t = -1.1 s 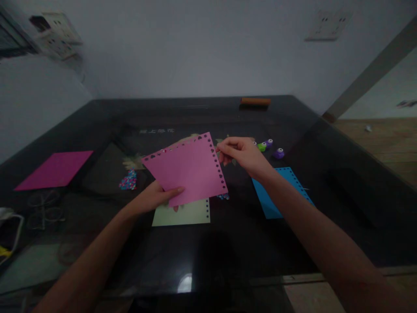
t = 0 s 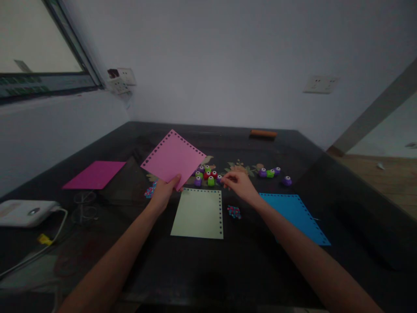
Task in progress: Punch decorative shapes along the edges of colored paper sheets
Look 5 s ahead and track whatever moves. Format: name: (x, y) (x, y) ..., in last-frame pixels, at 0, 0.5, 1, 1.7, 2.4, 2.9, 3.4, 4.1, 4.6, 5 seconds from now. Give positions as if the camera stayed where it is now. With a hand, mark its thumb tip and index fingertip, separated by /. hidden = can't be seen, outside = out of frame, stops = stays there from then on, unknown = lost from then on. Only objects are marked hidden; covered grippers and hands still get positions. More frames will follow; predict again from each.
light pink paper sheet: (181, 163) (174, 159) (177, 160) (198, 174) (208, 185) (210, 188) (210, 190) (211, 194) stops
green craft punch: (211, 181) (211, 181) (210, 181) (246, 200) (246, 202) (246, 204) (248, 203) (252, 200) stops
right hand: (222, 179)/(221, 183) (207, 179)/(215, 177) (206, 180)/(213, 176) (241, 205)/(238, 195) (246, 206)/(241, 201) (244, 209)/(240, 201) (244, 209)/(244, 203) (247, 204)/(245, 200) stops

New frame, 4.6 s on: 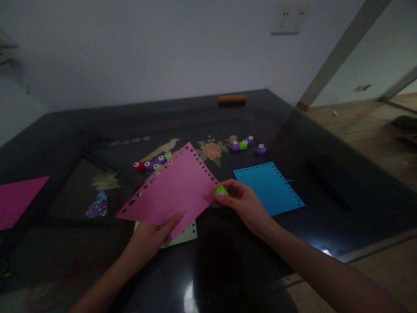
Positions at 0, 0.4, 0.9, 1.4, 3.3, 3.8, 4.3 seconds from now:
left hand: (182, 215)/(168, 238) (181, 214)/(168, 240) (181, 215)/(166, 243) (180, 217)/(170, 243) (178, 219)/(177, 235) unknown

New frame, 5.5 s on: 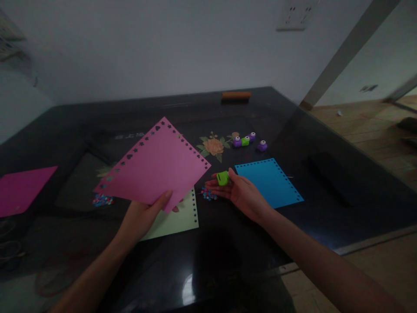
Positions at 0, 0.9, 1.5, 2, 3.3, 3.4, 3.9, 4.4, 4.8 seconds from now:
light pink paper sheet: (156, 167) (158, 167) (161, 167) (161, 166) (170, 169) stops
green craft punch: (223, 178) (210, 198) (219, 184) (226, 179) (241, 149) (242, 148) stops
purple craft punch: (262, 146) (262, 146) (262, 146) (262, 146) (262, 146) (262, 146) (262, 146) (264, 145) (252, 144)
right hand: (228, 167)/(215, 178) (212, 198)/(204, 193) (216, 191)/(214, 178) (219, 187)/(219, 175) (237, 152)/(239, 145) (238, 152)/(240, 145) (245, 153)/(244, 146) (263, 144)/(262, 138) (253, 145)/(250, 141)

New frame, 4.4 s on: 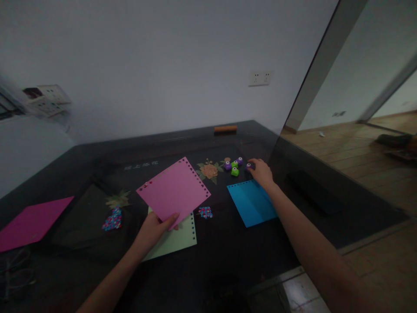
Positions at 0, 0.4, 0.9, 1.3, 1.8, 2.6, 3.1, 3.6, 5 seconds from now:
light pink paper sheet: (174, 191) (175, 192) (176, 192) (177, 192) (184, 194) (196, 198) (220, 183) (261, 188) (256, 198)
purple craft punch: (250, 167) (240, 167) stops
left hand: (178, 213)/(175, 226) (178, 214)/(175, 226) (180, 215)/(176, 225) (179, 215)/(176, 224) (183, 219)/(179, 228) (184, 215)/(182, 225) (210, 207)/(207, 212) (232, 207)/(236, 201) (240, 216)/(243, 206)
right hand: (249, 167)/(248, 162) (241, 168)/(239, 165) (235, 173)/(236, 165) (235, 169)/(235, 165) (217, 188)/(215, 185) (213, 197)/(215, 194) (236, 180)/(238, 178) (275, 187)/(275, 181) (269, 193)/(270, 187)

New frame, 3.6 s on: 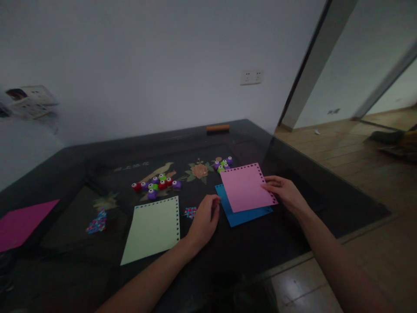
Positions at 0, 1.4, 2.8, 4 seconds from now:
light pink paper sheet: (248, 187) (242, 197) stops
left hand: (217, 206)/(221, 201) (225, 216)/(229, 206) (226, 219)/(229, 206) (152, 206)/(156, 198)
right hand: (260, 185)/(262, 180) (255, 192)/(257, 185) (257, 191)/(258, 188) (250, 179)/(250, 180)

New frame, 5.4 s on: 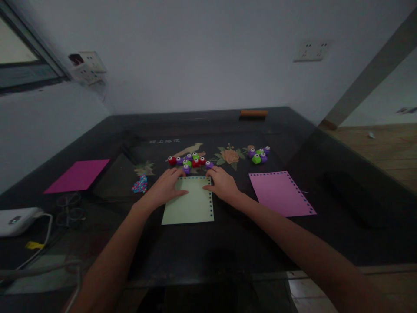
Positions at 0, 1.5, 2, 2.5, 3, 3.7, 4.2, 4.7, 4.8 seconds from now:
pale green paper sheet: (190, 199) (221, 183) (219, 179) (222, 180) (222, 181) (228, 176) (234, 170) (235, 167) (235, 167)
left hand: (187, 191)/(185, 179) (209, 188)/(206, 193) (208, 186)/(203, 191) (208, 186)/(206, 191) (209, 187)/(206, 191) (199, 179)/(199, 187) (172, 166)/(173, 163) unknown
right hand: (205, 187)/(206, 178) (240, 187)/(240, 191) (246, 175)/(246, 187) (241, 183)/(246, 192) (240, 185)/(246, 194) (242, 187)/(241, 188) (245, 181)/(244, 181) stops

